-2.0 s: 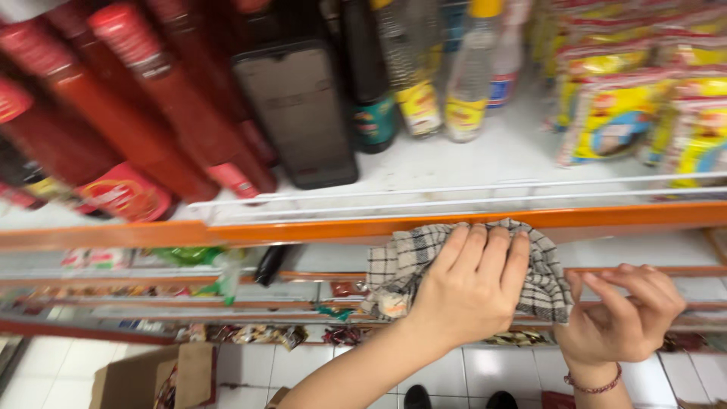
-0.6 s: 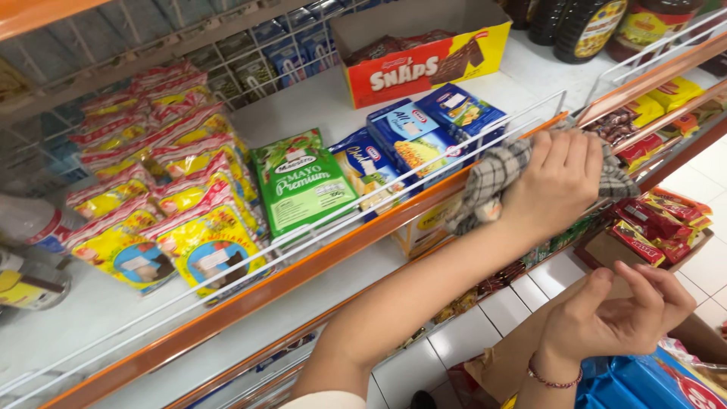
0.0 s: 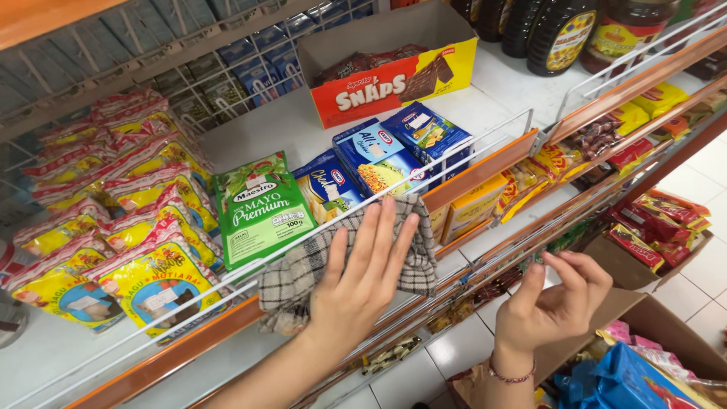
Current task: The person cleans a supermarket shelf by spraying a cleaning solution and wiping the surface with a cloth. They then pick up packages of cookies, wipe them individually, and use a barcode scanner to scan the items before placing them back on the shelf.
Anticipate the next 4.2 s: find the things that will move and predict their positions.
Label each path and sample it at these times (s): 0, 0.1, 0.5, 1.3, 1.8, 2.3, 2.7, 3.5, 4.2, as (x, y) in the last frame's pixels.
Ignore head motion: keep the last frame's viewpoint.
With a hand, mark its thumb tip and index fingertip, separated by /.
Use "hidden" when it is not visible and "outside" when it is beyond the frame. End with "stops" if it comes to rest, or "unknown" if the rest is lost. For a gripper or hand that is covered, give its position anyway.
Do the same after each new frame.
gray checkered cloth: (346, 264) (362, 254) (448, 199) (184, 382) outside outside outside outside outside
left hand: (392, 250)/(409, 205) (408, 241)/(418, 197) (497, 195)/(507, 143) (230, 349)/(228, 320) outside outside outside outside outside
right hand: (540, 261)/(544, 260) (532, 258)/(536, 256) (525, 259)/(528, 255) (297, 332)/(288, 325) outside outside outside outside outside

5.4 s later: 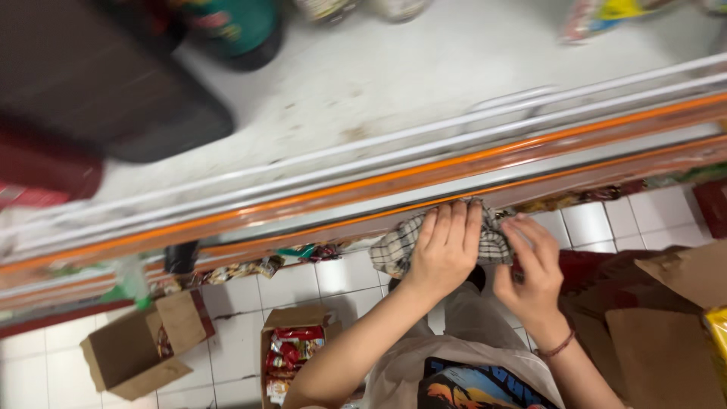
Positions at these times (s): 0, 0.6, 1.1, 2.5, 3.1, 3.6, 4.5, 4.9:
gray checkered cloth: (437, 239) (644, 193) outside outside (470, 205) (276, 241) (245, 258) (389, 232)
left hand: (470, 227)/(473, 199) (684, 185)/(709, 150) outside outside (480, 198)/(490, 184) (291, 229)/(251, 240) (273, 249)/(228, 245) (410, 224)/(429, 206)
right hand: (507, 259)/(504, 226) outside outside outside (594, 206)/(595, 189) (436, 236)/(421, 206) (422, 236)/(410, 209) (486, 227)/(487, 209)

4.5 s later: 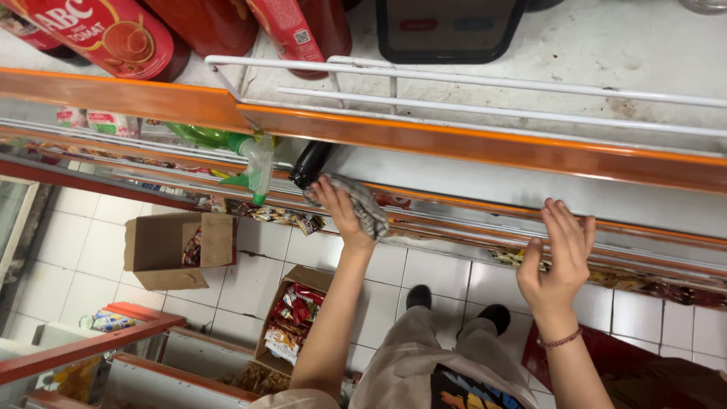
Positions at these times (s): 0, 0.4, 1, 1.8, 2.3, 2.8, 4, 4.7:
gray checkered cloth: (357, 204) (493, 228) (692, 244) outside outside outside outside outside
left hand: (380, 206)/(349, 187) (518, 227)/(550, 215) outside outside outside outside outside outside
right hand: (541, 240)/(543, 208) (623, 250)/(632, 233) outside outside outside outside outside outside

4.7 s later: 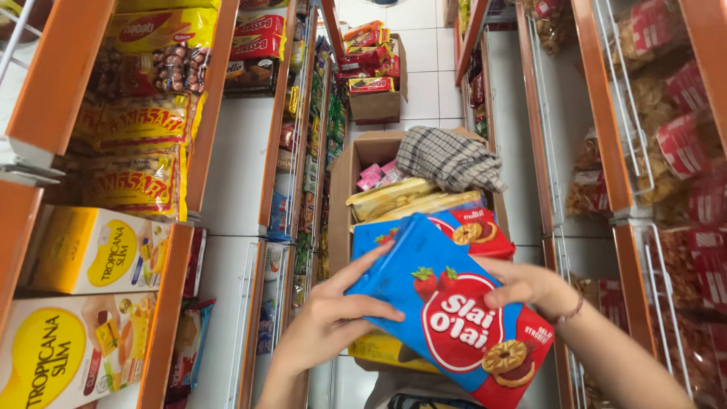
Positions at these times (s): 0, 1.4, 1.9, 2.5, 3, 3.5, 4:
blue and red Slai O'lai cookie pack: (454, 312) (526, 370) (456, 384) (464, 365) (405, 357) (445, 276) (497, 301)
olive green cloth: hidden (424, 303) (440, 339) outside outside (474, 382) (390, 256)
left hand: (375, 332)/(394, 314) (420, 291)/(412, 269) outside/(490, 371) outside outside outside/(502, 398) (384, 266)/(386, 217)
right hand: (486, 298)/(438, 265) (591, 360)/(511, 325) (509, 371)/(466, 345) (538, 402)/(476, 318) (431, 358)/(403, 317) (494, 272)/(444, 283) (536, 285)/(491, 265)

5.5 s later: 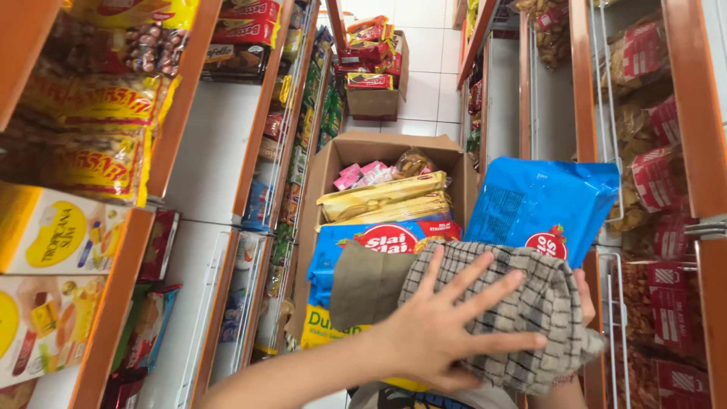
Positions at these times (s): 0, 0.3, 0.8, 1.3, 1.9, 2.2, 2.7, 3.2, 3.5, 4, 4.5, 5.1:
gray checkered cloth: (505, 312) (512, 309) (450, 285) outside (297, 403) outside outside (374, 312) outside (458, 199) (405, 194) (385, 185)
blue and red Slai O'lai cookie pack: (534, 244) (509, 262) (447, 326) (447, 286) (426, 333) (369, 326) (412, 305) (416, 358) (454, 280) (486, 291) (532, 244) (385, 281)
left hand: (473, 382)/(523, 337) (479, 376)/(532, 335) (456, 339)/(454, 280) outside outside/(342, 377) outside outside (385, 359)/(372, 303) outside (447, 245)/(449, 196) (423, 220)/(428, 182) (357, 322)/(329, 240)
right hand: (581, 276)/(544, 258) (547, 275)/(508, 256) (486, 310)/(443, 298) (499, 304)/(454, 271) (477, 374)/(434, 301) (411, 360)/(437, 291) (459, 378)/(423, 334) (453, 346)/(420, 324) (491, 323)/(462, 298) (537, 300)/(497, 266) (569, 302)/(549, 257) (415, 336)/(392, 290)

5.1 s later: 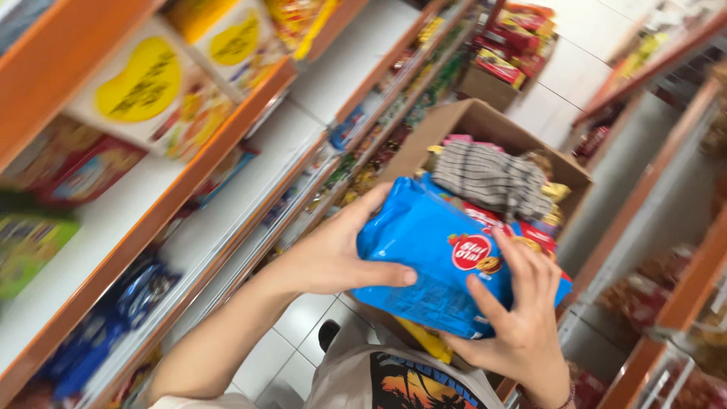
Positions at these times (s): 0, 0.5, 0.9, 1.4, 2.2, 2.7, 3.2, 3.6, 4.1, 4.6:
blue and red Slai O'lai cookie pack: (454, 259) (256, 330) (198, 396) outside outside outside outside (147, 385) (175, 387) outside
left hand: (412, 282)/(416, 190) (194, 397)/(179, 329) outside outside outside outside outside outside outside outside
right hand: (443, 325)/(465, 272) (312, 316)/(331, 222) (277, 341)/(271, 306) outside/(185, 378) outside/(136, 408) outside/(128, 389) outside/(129, 373) outside/(211, 358) outside/(250, 378) outside

